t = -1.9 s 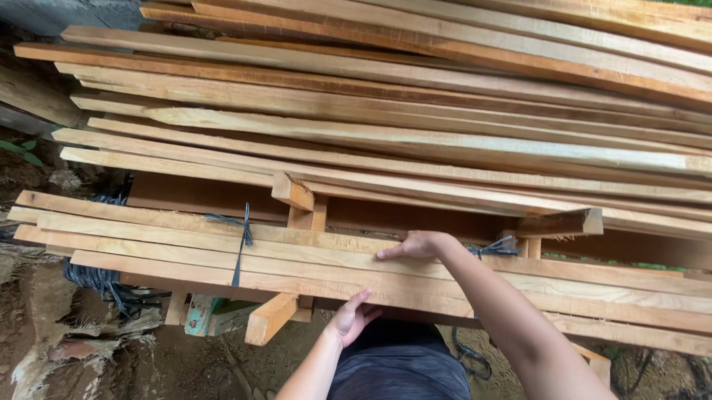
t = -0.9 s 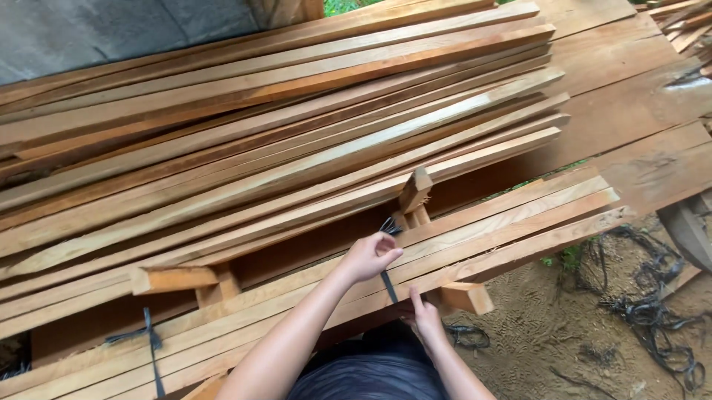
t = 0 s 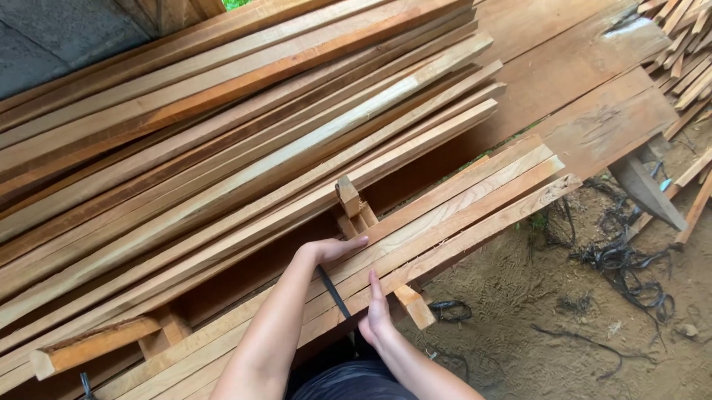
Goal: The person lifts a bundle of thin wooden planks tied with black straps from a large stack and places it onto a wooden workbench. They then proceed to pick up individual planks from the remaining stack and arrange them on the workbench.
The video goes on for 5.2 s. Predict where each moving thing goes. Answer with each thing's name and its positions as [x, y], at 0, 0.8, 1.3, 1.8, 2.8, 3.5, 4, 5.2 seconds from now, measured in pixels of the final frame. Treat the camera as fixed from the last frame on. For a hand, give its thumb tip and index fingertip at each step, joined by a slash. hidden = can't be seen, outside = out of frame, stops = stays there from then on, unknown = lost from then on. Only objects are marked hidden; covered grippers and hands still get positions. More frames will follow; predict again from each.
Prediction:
bundle of planks tied with black straps: [239, 344] [230, 359] [243, 351] [220, 354] [185, 397] outside [213, 371] [208, 363]
left hand: [369, 239]/[349, 246] [292, 336]/[244, 295] [280, 365]/[242, 317] [278, 361]/[246, 316] outside outside outside outside
right hand: [376, 272]/[363, 273] [318, 347]/[325, 347] [287, 292]/[297, 262] [235, 302]/[270, 295] outside/[131, 384] outside/[107, 389] [230, 324]/[241, 297] [277, 305]/[291, 277]

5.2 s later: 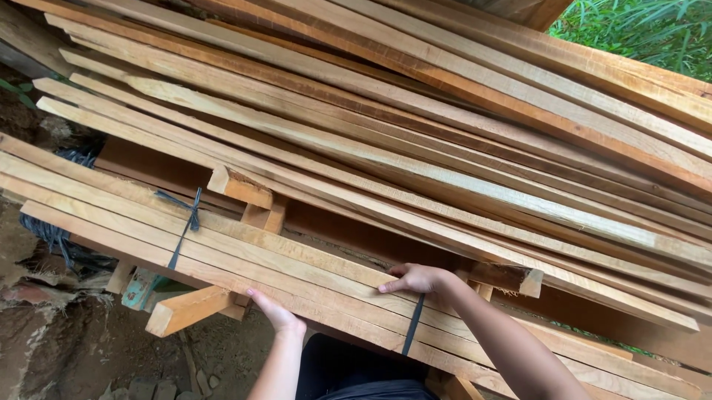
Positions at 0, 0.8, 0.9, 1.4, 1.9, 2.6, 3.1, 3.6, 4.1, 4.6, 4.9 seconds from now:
bundle of planks tied with black straps: [300, 278] [295, 293] [302, 310] outside outside outside outside outside outside outside outside
left hand: [247, 293]/[260, 293] [225, 315]/[247, 294] [222, 332]/[247, 303] outside/[317, 393] outside outside outside outside outside outside outside
right hand: [382, 291]/[393, 272] [415, 304]/[434, 254] [437, 320]/[456, 257] outside outside outside outside outside outside outside outside

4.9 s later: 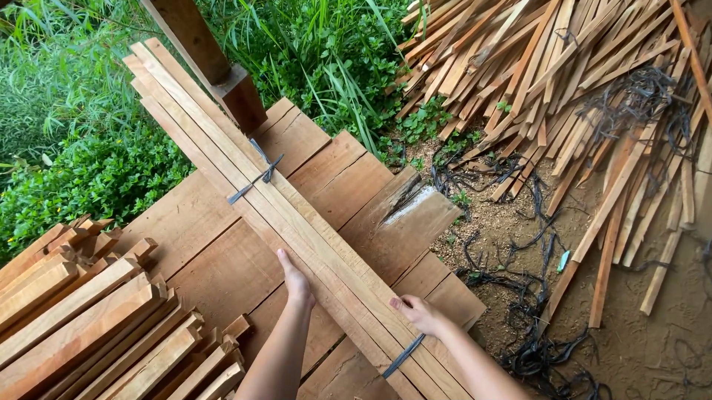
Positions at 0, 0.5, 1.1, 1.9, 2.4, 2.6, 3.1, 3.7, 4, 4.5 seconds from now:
bundle of planks tied with black straps: [328, 270] [328, 265] [324, 267] [329, 254] [334, 251] [331, 245] [323, 251] [329, 250] [332, 225] [332, 225]
left hand: [281, 250]/[294, 254] [284, 247]/[303, 255] [319, 273]/[307, 268] [354, 305]/[330, 307] [384, 323]/[355, 325] [383, 320]/[353, 321] [361, 306]/[334, 317] [335, 327]/[332, 328] [275, 391]/[261, 387] outside
right hand: [393, 299]/[401, 297] [392, 297]/[399, 298] [382, 293]/[392, 285] [399, 316]/[419, 290] [411, 325]/[433, 312] [409, 320]/[431, 309] [385, 312]/[407, 291] [392, 306]/[412, 281] [367, 346]/[381, 313] outside

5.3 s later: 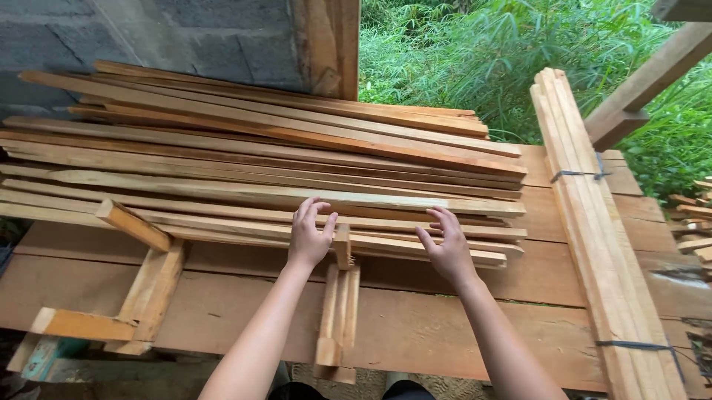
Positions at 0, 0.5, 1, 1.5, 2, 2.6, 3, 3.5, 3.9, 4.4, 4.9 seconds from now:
orange-brown wooden plank: [317, 139] [317, 139] [317, 139] [317, 139] [317, 139] [317, 139] [317, 139] [304, 136] [296, 140] [240, 160] [208, 199]
left hand: [335, 216]/[327, 208] [233, 195]/[232, 189] [214, 196]/[214, 190] [216, 199]/[216, 194] [215, 194]/[215, 189] [228, 129]/[228, 128] [250, 134]/[245, 121] [248, 136]/[250, 123] [243, 138]/[245, 125] [182, 149]/[188, 141] [160, 203]/[167, 187]
right hand: [417, 231]/[428, 211] [291, 192]/[308, 178] [255, 202]/[275, 190] [252, 209]/[269, 197] [259, 201]/[278, 192] [285, 158]/[300, 151] [303, 143]/[314, 132] [305, 143]/[314, 133] [313, 150]/[313, 134] [275, 175]/[298, 172] [218, 210]/[258, 202]

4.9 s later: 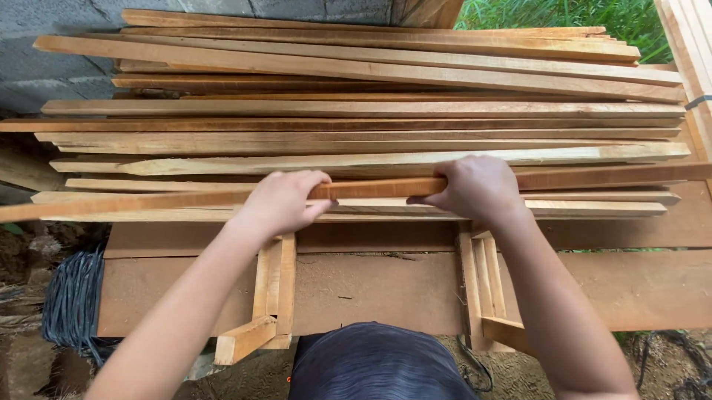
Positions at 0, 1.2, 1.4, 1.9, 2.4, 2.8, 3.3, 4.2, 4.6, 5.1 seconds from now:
orange-brown wooden plank: [373, 189] [368, 246] [370, 255] [371, 306] [367, 300] [368, 301] [373, 301] [375, 308] stops
left hand: [333, 203]/[324, 179] [352, 258]/[341, 237] [348, 268]/[342, 244] [343, 317]/[337, 294] [345, 310]/[335, 291] [344, 310]/[335, 291] [347, 310]/[337, 290] [352, 299]/[339, 299] [338, 229]/[328, 202] [327, 222]/[329, 195]
right hand: [412, 206]/[446, 188] [390, 255]/[403, 237] [395, 263]/[404, 246] [394, 316]/[405, 297] [391, 314]/[405, 293] [391, 313]/[405, 293] [393, 313]/[405, 293] [390, 306]/[404, 293] [412, 227]/[425, 201] [425, 223]/[429, 196]

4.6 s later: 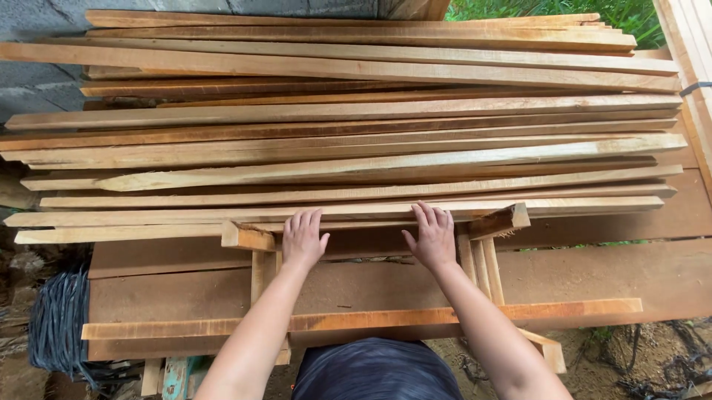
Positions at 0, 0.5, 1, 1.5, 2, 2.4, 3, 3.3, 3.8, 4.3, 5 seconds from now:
long pale wooden plank: [350, 211] [355, 203] [355, 210] [352, 164] [357, 99] [358, 91] [362, 98] stops
long pale yellowish plank: [339, 224] [339, 224] [347, 218] [346, 169] [357, 88] [357, 78] [363, 78] [363, 78] [363, 78] [363, 78] hidden
long light tan plank: [367, 193] [367, 193] [367, 193] [367, 193] [367, 193] [367, 193] [367, 193] [367, 193] [368, 194] [365, 192] [368, 79]
long pinkish wooden plank: [590, 192] [590, 192] [590, 192] [590, 192] [590, 192] [590, 192] [590, 192] [590, 192] [368, 206] [365, 185] [368, 71]
left hand: [327, 235]/[316, 208] [316, 228]/[316, 199] [310, 218]/[314, 207] [312, 179]/[311, 160] [311, 122]/[310, 98] [315, 103]/[316, 80] [353, 167]/[334, 135] [338, 206]/[323, 176] [327, 210]/[322, 190] [321, 205]/[324, 189] [317, 91]/[320, 71]
right hand: [404, 231]/[417, 203] [417, 224]/[421, 196] [418, 220]/[415, 192] [423, 168]/[423, 152] [429, 99]/[424, 78] [431, 96]/[429, 79] [399, 177]/[425, 141] [398, 202]/[412, 172] [403, 206]/[410, 186] [412, 199]/[410, 181] [420, 76]/[415, 63]

